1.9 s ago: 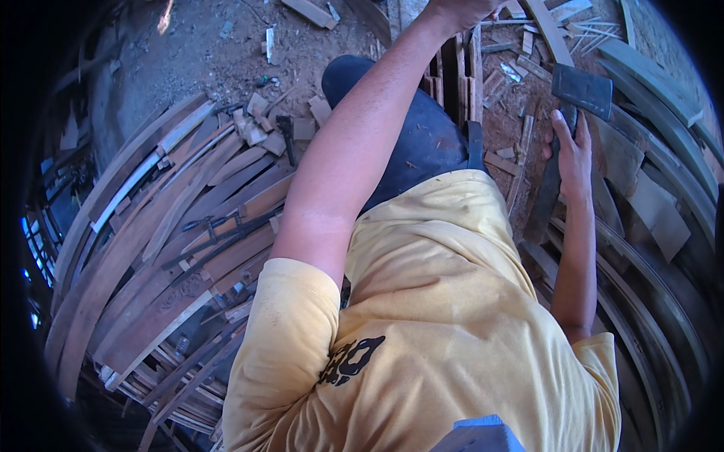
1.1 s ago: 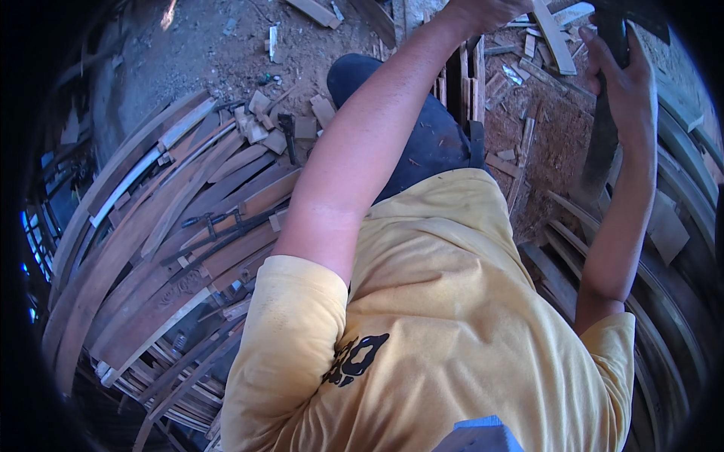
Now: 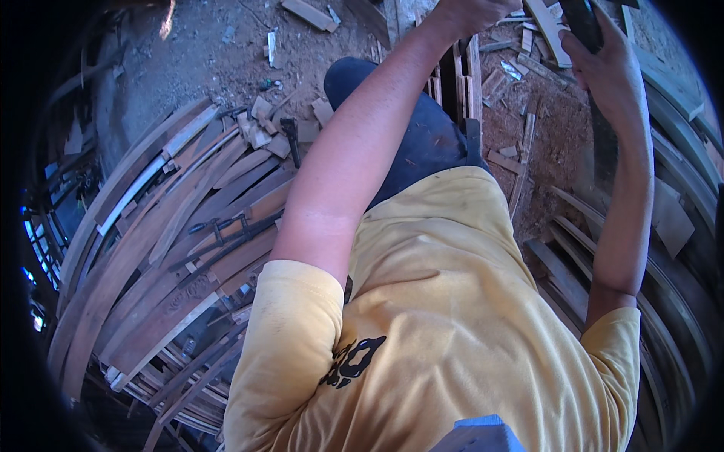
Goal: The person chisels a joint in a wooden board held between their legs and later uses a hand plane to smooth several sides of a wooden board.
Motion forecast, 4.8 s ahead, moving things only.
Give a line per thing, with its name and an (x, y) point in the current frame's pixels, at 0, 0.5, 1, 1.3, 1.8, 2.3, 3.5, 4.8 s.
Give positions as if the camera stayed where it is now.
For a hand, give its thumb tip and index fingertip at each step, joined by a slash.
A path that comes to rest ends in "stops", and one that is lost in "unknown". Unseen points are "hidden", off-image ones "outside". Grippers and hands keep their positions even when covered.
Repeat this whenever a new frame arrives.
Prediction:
hatchet with dark handle: (585, 28) (588, 28) (589, 39) (583, 39) (540, 55) (585, 72) (563, 46) (590, 62)
chisel with pale mushroomed handle end: hidden hidden (494, 4) (488, 3) (476, 28) hidden (486, 13) hidden
left hand: outside/(513, 2) outside/(506, 2) (507, 12)/(512, 7) (504, 12)/outside (512, 39)/(513, 24) (515, 10)/(511, 2) (517, 29)/(524, 16) (509, 10)/(507, 7)
right hand: (572, 31)/(591, 6) (572, 25)/outside (565, 51)/(572, 10) (569, 45)/(580, 9) (548, 67)/(551, 40) (568, 72)/(583, 50) (558, 55)/(566, 36) (567, 54)/(579, 37)

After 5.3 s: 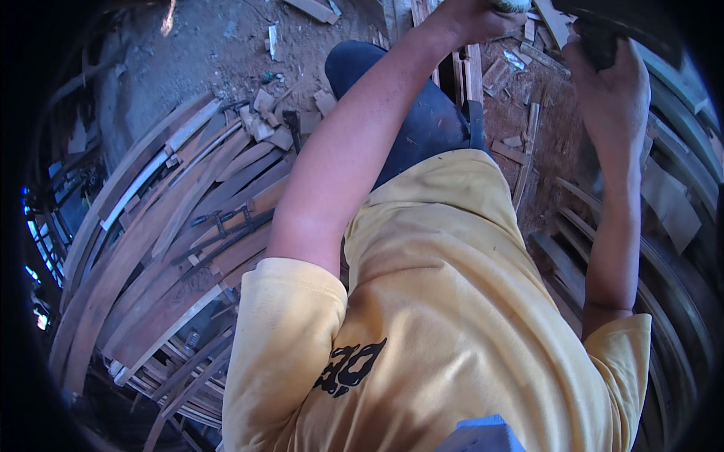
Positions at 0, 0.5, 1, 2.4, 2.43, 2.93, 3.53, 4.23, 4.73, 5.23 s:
hatchet with dark handle: (597, 45) (547, 42) (591, 52) (586, 56) (590, 58) (590, 41) (551, 23) (584, 38) (535, 43) (512, 42)
chisel with pale mushroomed handle end: (511, 5) (462, 9) hidden hidden hidden hidden (481, 1) (483, 6) (456, 17) (437, 15)
left hand: (519, 23)/(526, 13) (492, 25)/(498, 15) outside (513, 4)/outside (516, 9)/(514, 3) (512, 7)/outside (505, 4)/(511, 0) (504, 24)/(509, 9) (483, 27)/(487, 17) (470, 31)/(473, 14)
right hand: (570, 37)/(585, 17) (538, 53)/(546, 32) (572, 55)/(579, 35) (565, 57)/(577, 43) (568, 58)/(580, 43) (565, 46)/(578, 31) (544, 43)/(556, 22) (552, 52)/(564, 35) (530, 57)/(542, 30) (519, 63)/(529, 45)

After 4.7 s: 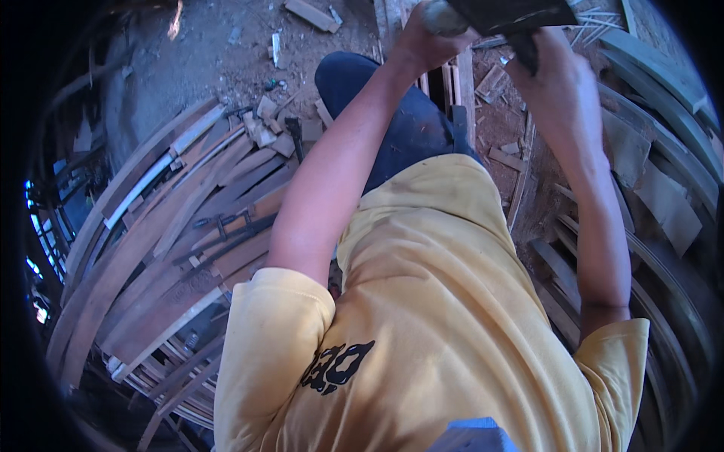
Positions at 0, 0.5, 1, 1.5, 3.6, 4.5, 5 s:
hatchet with dark handle: (519, 40) (494, 40) (558, 36) (586, 47) (572, 53) (506, 40) (560, 53)
chisel with pale mushroomed handle end: (443, 18) (426, 17) hidden hidden hidden (436, 12) (464, 9)
left hand: (471, 27)/(475, 16) (460, 32)/(462, 14) outside outside outside (471, 29)/(479, 11) (481, 7)/(476, 7)
right hand: (513, 55)/(526, 26) (503, 61)/(513, 42) (535, 45)/(549, 28) (561, 41)/(576, 24) (550, 56)/(562, 43) (505, 54)/(507, 30) (537, 56)/(553, 42)

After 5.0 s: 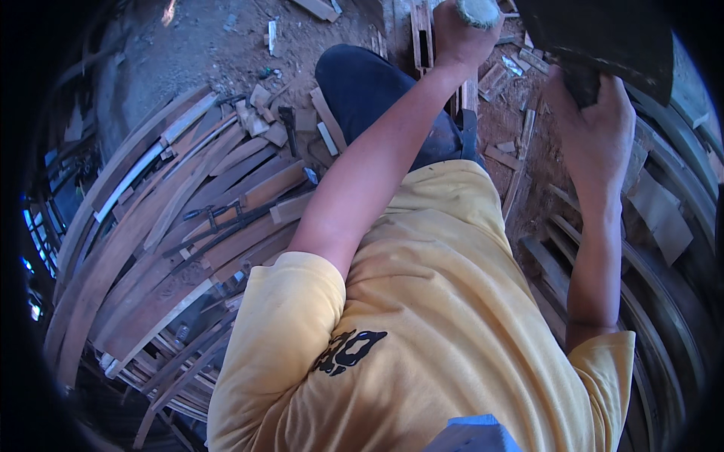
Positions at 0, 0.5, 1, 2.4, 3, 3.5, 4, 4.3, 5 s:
hatchet with dark handle: (581, 77) (588, 96) (509, 57) outside stops
chisel with pale mushroomed handle end: (476, 11) (430, 12) hidden (227, 164) (268, 201) (301, 231) (299, 217) (305, 221) (299, 213)
long chisel with brown wooden handle: hidden hidden hidden hidden (521, 14) (506, 81) outside (504, 65) (474, 159)
left hand: (494, 11)/(488, 10) (460, 10)/(451, 2) (483, 49)/(484, 29) (235, 135)/(235, 147) (272, 187)/(267, 192) (306, 221)/(304, 224) (305, 209)/(297, 211) (312, 210)/(304, 215) (308, 202)/(299, 206)
right hand: (556, 75)/(573, 62) (562, 92)/(571, 82) (521, 83)/(522, 62) outside outside (486, 74)/(489, 62) outside (487, 58)/(485, 54) (457, 147)/(459, 141)

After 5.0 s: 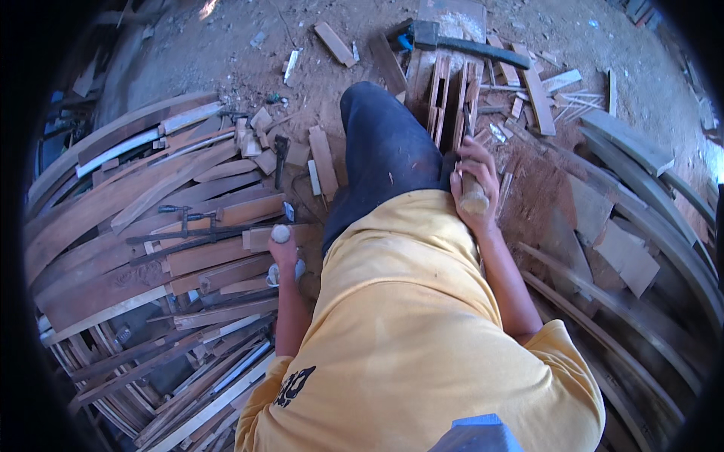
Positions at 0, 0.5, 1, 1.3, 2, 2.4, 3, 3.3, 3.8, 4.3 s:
chisel with pale mushroomed handle end: (281, 234) (281, 239) (278, 250) (281, 253) (285, 238) (291, 233) (281, 234) (281, 237) (284, 239) (280, 223)
long chisel with brown wooden handle: (471, 181) (455, 176) (465, 167) (469, 161) (464, 171) (478, 155) (465, 173) (469, 171) (463, 166) (468, 160)
left hand: (293, 225)/(282, 229) (289, 232)/(279, 235) (283, 239)/(277, 242) (287, 242)/(283, 245) (293, 228)/(287, 231) (303, 222)/(289, 228) (289, 223)/(282, 227) (287, 225)/(277, 230) (293, 226)/(283, 231) (290, 211)/(285, 220)
right hand: (457, 171)/(460, 163) (448, 134)/(445, 140) (461, 126)/(453, 135) (461, 120)/(453, 129) (461, 132)/(458, 141) (466, 126)/(464, 134) (461, 133)/(457, 147) (464, 155)/(466, 164) (464, 158)/(459, 162) (465, 162)/(462, 164)

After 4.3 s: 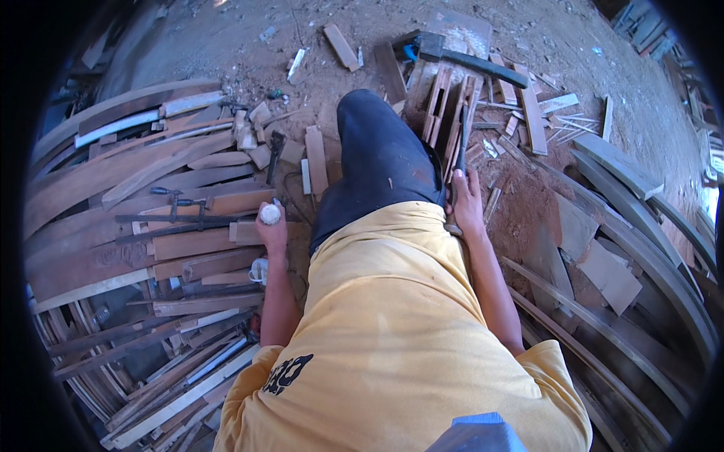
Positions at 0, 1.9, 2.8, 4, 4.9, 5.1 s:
chisel with pale mushroomed handle end: (269, 214) (263, 240) (258, 239) (267, 252) (262, 244) (263, 247)
long chisel with brown wooden handle: (460, 169) (468, 85) (542, 115) (498, 84) (479, 72) (480, 75)
left hand: (280, 203)/(274, 211) (271, 227)/(267, 235) (267, 228)/(260, 232) (277, 241)/(273, 247) (272, 231)/(269, 238) (275, 237)/(270, 246)
right hand: (458, 171)/(454, 173) (466, 101)/(471, 91) (540, 129)/(545, 103) (475, 75)/(481, 76) (483, 29)/(483, 36) (472, 47)/(473, 54)

